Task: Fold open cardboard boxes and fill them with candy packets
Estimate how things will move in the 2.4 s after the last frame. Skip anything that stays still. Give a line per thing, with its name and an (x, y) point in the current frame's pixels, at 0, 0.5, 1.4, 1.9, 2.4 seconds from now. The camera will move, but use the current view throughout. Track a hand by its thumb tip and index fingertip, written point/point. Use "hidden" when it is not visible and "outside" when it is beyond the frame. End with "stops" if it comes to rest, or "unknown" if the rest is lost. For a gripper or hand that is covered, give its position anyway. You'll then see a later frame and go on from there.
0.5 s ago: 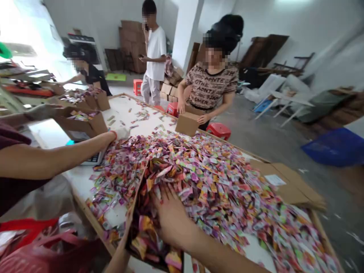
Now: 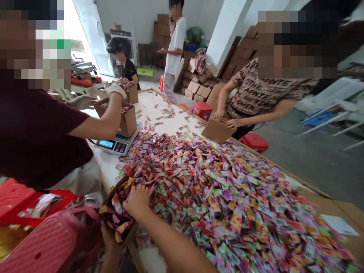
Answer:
brown cardboard box with label: (122, 209) (123, 203) (132, 200) (132, 200) hidden
right hand: (123, 207)/(134, 191) (133, 189)/(136, 183) (187, 215)/(186, 212) (154, 192)/(160, 180) unknown

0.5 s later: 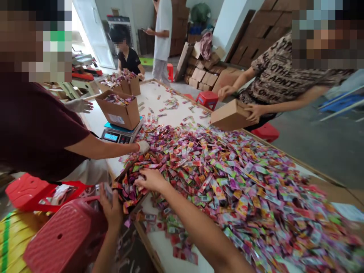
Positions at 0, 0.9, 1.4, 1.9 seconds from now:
brown cardboard box with label: (130, 190) (139, 187) (138, 187) hidden
left hand: (123, 186)/(110, 174) (164, 206)/(164, 195) (155, 210)/(160, 206) outside/(254, 272)
right hand: (138, 177)/(141, 171) (192, 200)/(190, 198) (159, 179)/(164, 168) outside

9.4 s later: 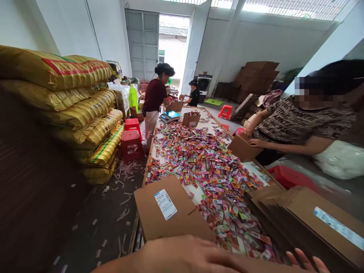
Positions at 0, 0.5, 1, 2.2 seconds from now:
brown cardboard box: (256, 265) (310, 265) (206, 240) (194, 233)
left hand: outside outside/(251, 235) (181, 209)/(174, 200) (191, 227)/(193, 205)

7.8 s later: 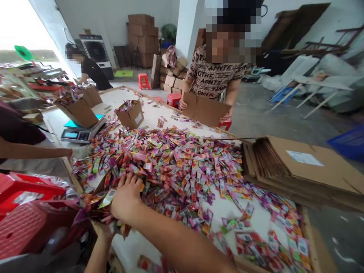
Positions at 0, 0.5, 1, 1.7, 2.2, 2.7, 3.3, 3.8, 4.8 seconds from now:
brown cardboard box: (108, 206) (91, 204) (98, 195) (100, 196) (100, 196) (104, 205) (95, 244) stops
right hand: (114, 203)/(125, 174) (92, 197)/(108, 180) (175, 222)/(183, 214) outside/(268, 253) unknown

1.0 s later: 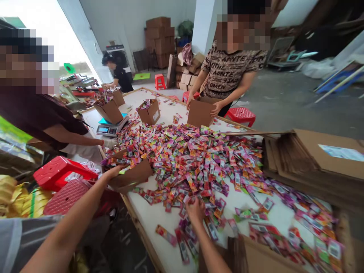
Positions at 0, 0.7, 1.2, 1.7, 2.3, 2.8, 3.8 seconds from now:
brown cardboard box: (128, 171) (130, 172) (130, 172) (133, 177) (131, 197) stops
brown cardboard box with label: (273, 259) (273, 259) (273, 259) (273, 259) outside hidden hidden
left hand: (130, 167)/(130, 165) (186, 205)/(184, 195) (199, 217)/(199, 210) (152, 162)/(143, 151) outside unknown
right hand: (189, 202)/(197, 197) (269, 237)/(274, 225) unknown

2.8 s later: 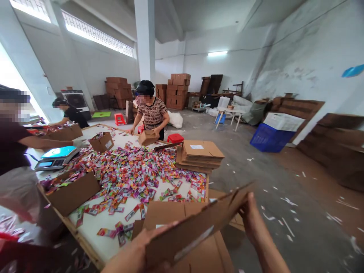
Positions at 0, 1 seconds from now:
left hand: (166, 258)/(173, 229) (178, 204)/(178, 202)
right hand: (249, 192)/(233, 189) (221, 212)/(223, 217)

